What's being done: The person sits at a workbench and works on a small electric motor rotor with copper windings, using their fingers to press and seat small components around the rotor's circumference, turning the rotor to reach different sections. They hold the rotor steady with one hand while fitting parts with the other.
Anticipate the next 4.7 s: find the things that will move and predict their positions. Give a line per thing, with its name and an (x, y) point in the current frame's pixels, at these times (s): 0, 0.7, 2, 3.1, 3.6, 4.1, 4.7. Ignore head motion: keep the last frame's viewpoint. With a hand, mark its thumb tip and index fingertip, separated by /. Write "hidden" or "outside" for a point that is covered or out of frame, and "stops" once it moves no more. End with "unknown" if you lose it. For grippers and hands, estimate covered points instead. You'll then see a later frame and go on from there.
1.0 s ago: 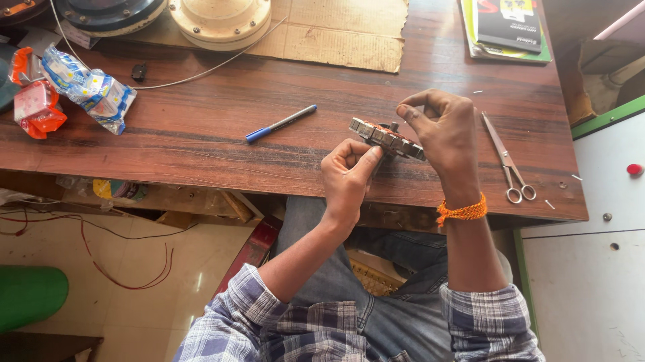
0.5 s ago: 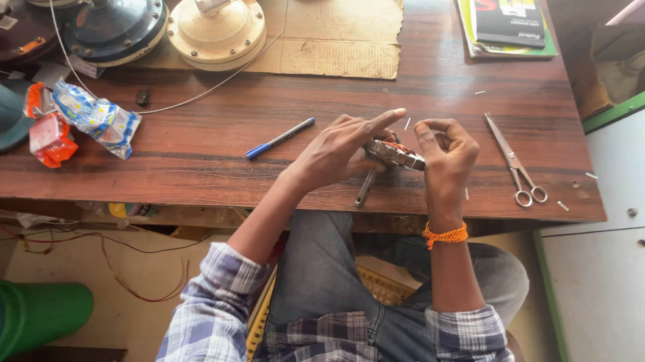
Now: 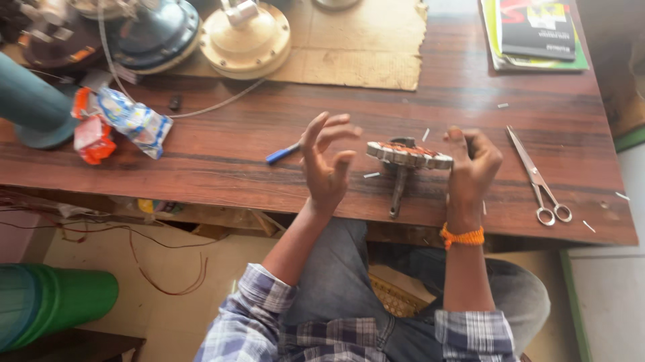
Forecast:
left hand: (364, 157)/(336, 119) (390, 263)/(405, 259) (365, 278)/(396, 263) (378, 306)/(386, 293) (381, 306)/(390, 313) (389, 306)/(396, 312) (382, 291)/(388, 296)
right hand: (453, 129)/(446, 139) (427, 261)/(404, 237) (351, 261)/(351, 243) (352, 283)/(357, 259) (355, 289)/(366, 288) (366, 296)/(372, 282) (357, 281)/(364, 275)

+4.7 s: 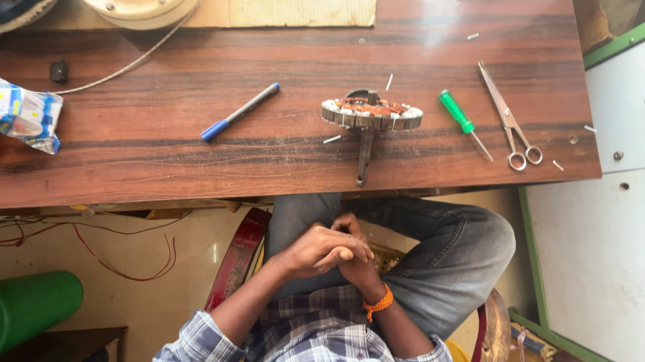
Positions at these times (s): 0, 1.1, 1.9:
left hand: (353, 253)/(360, 255) (347, 253)/(362, 243) (350, 272)/(370, 245)
right hand: (328, 241)/(336, 234) (329, 221)/(339, 209) (365, 226)/(365, 232)

